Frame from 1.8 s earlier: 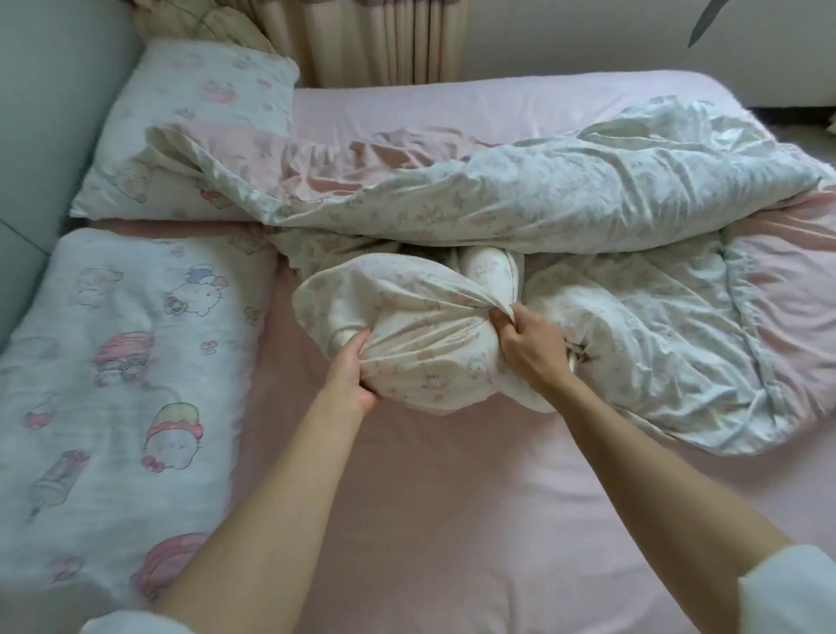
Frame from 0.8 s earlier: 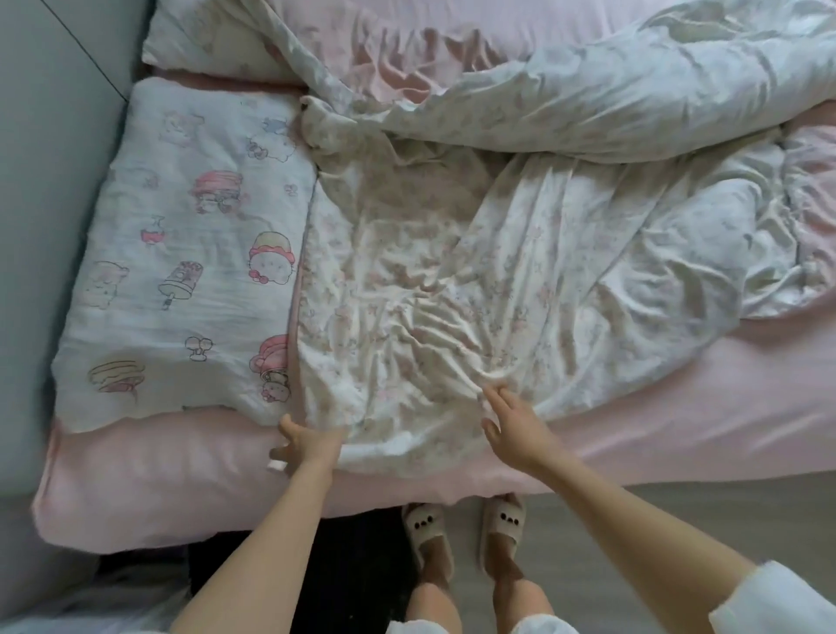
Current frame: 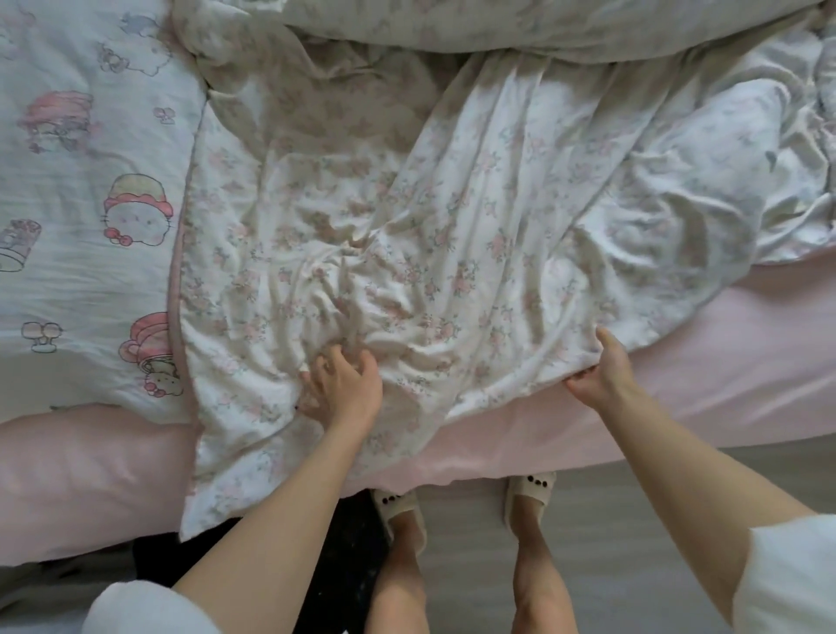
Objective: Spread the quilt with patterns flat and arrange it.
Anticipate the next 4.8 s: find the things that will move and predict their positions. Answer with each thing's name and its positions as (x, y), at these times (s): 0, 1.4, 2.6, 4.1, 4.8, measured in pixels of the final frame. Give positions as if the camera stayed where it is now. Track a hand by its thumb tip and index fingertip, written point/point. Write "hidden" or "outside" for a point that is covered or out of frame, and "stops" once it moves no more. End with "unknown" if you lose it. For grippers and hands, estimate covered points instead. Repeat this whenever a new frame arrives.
white floral quilt with pink underside: (496, 183) (638, 143) (810, 47) outside outside
left hand: (362, 349)/(341, 344) (638, 450)/(605, 403) outside outside outside
right hand: (584, 324)/(568, 333) (761, 396)/(752, 392) outside outside outside

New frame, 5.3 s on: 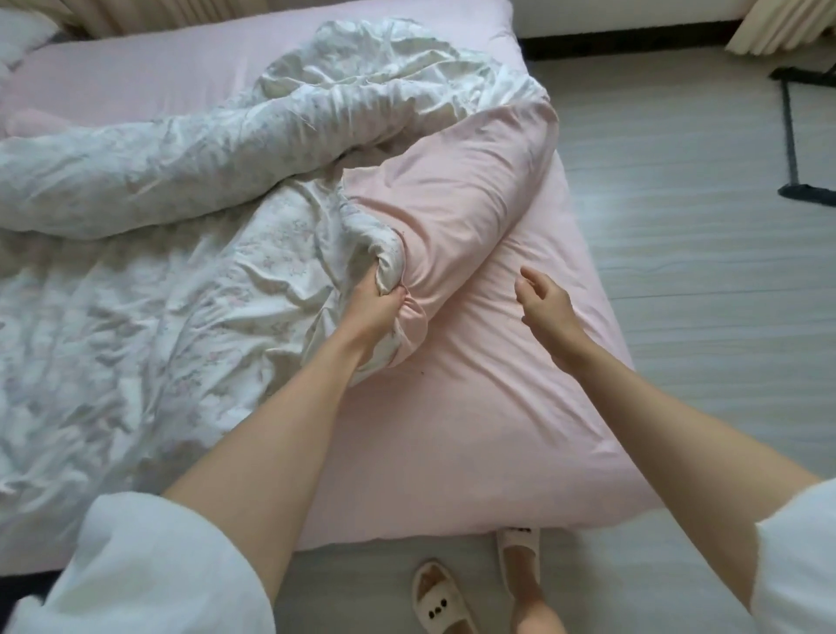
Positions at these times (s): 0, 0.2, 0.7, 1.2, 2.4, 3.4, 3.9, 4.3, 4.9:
white floral quilt with pink underside: (222, 229) (246, 235) (361, 235) (417, 254) (445, 296) (276, 271) stops
left hand: (402, 292)/(396, 258) (459, 327)/(464, 281) (576, 348)/(614, 294) (620, 416)/(633, 400) (610, 466)/(579, 422) (710, 69)/(672, 75) outside outside (389, 0)/(364, 24)
right hand: (516, 280)/(519, 265) (527, 266)/(525, 258) (606, 237)/(635, 232) (730, 355)/(722, 349) (624, 434)/(601, 402) (784, 45)/(751, 72) outside outside outside

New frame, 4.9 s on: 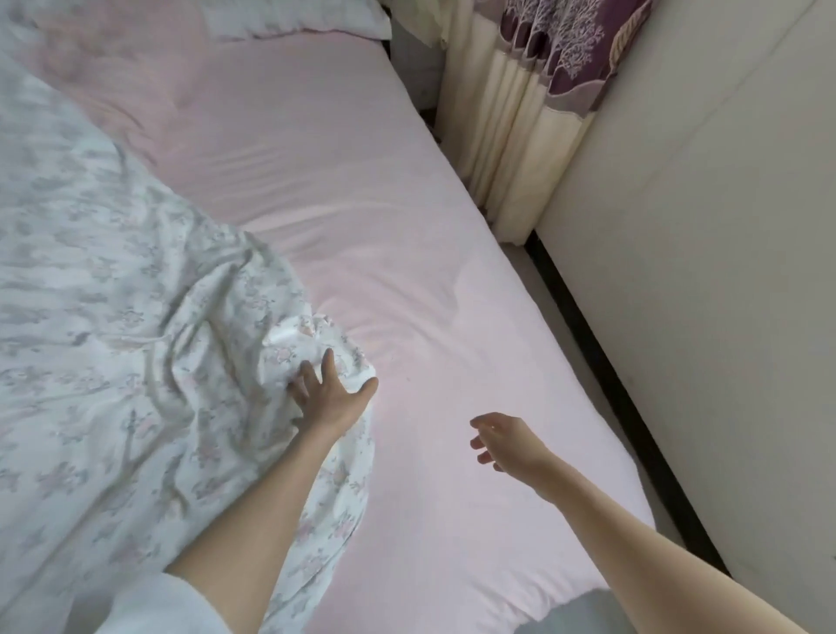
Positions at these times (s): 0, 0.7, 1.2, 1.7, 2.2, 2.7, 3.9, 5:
white floral quilt with pink underside: (118, 340) (81, 373) (99, 423) (185, 403) (184, 449) (91, 333) stops
left hand: (373, 379)/(325, 352) (360, 391)/(340, 358) (515, 469)/(495, 441) (616, 557)/(614, 538) outside/(623, 626) outside/(599, 581) (572, 39)/(536, 31) (342, 70)/(324, 78)
right hand: (484, 426)/(467, 422) (451, 365)/(442, 369) (465, 399)/(454, 416) (610, 468)/(591, 474) (684, 586)/(679, 590) (731, 567)/(694, 526) (638, 22)/(617, 37) (362, 22)/(357, 26)

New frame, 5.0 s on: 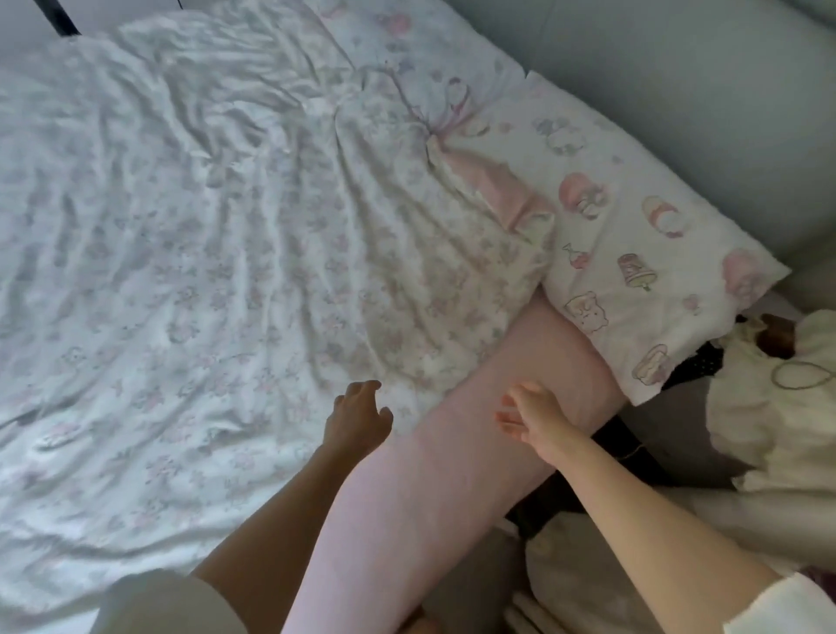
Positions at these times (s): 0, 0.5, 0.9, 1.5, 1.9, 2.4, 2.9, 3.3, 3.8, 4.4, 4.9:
white floral quilt with pink underside: (209, 261) (290, 273) (267, 279) (245, 302) (240, 352) (306, 315) (345, 301) (331, 293) (188, 340) (188, 340) outside
left hand: (384, 406)/(375, 378) (414, 401)/(395, 346) (380, 379)/(391, 345) (408, 452)/(431, 401) (453, 559)/(452, 483) (480, 470)/(460, 422) (502, 397)/(490, 350) (493, 398)/(485, 352) (339, 494)/(301, 467) outside outside
right hand: (512, 393)/(505, 387) (481, 313)/(487, 318) (489, 302)/(490, 312) (571, 355)/(562, 340) (609, 446)/(598, 427) (575, 401)/(565, 375) (558, 339)/(563, 317) (550, 358)/(552, 330) (446, 429)/(443, 399) outside outside/(125, 622)

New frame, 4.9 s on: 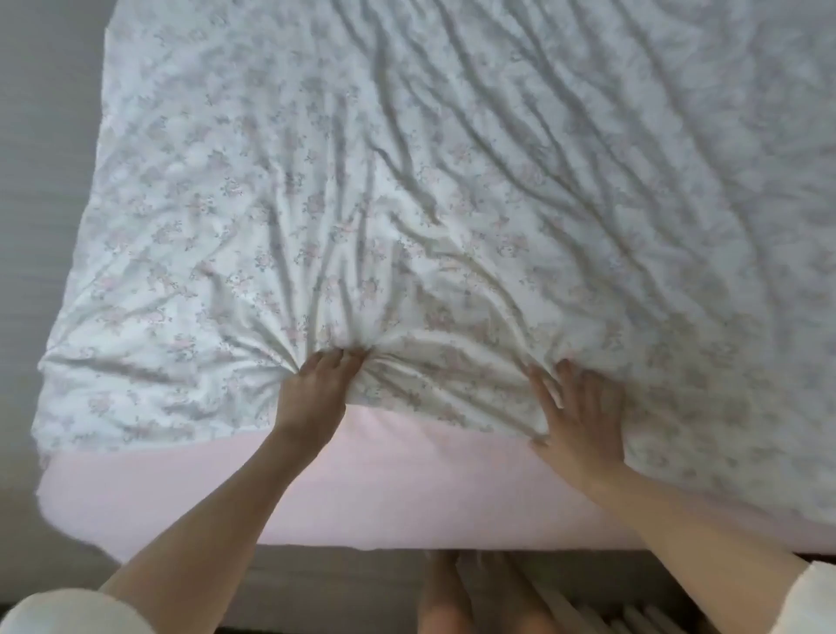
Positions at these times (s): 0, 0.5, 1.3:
white floral quilt with pink underside: (457, 196) (444, 213) (305, 227)
left hand: (320, 394)/(350, 362) (296, 464)/(335, 414) (44, 370)/(71, 397)
right hand: (539, 467)/(537, 376) (476, 464)/(448, 431) (224, 464)/(239, 417)

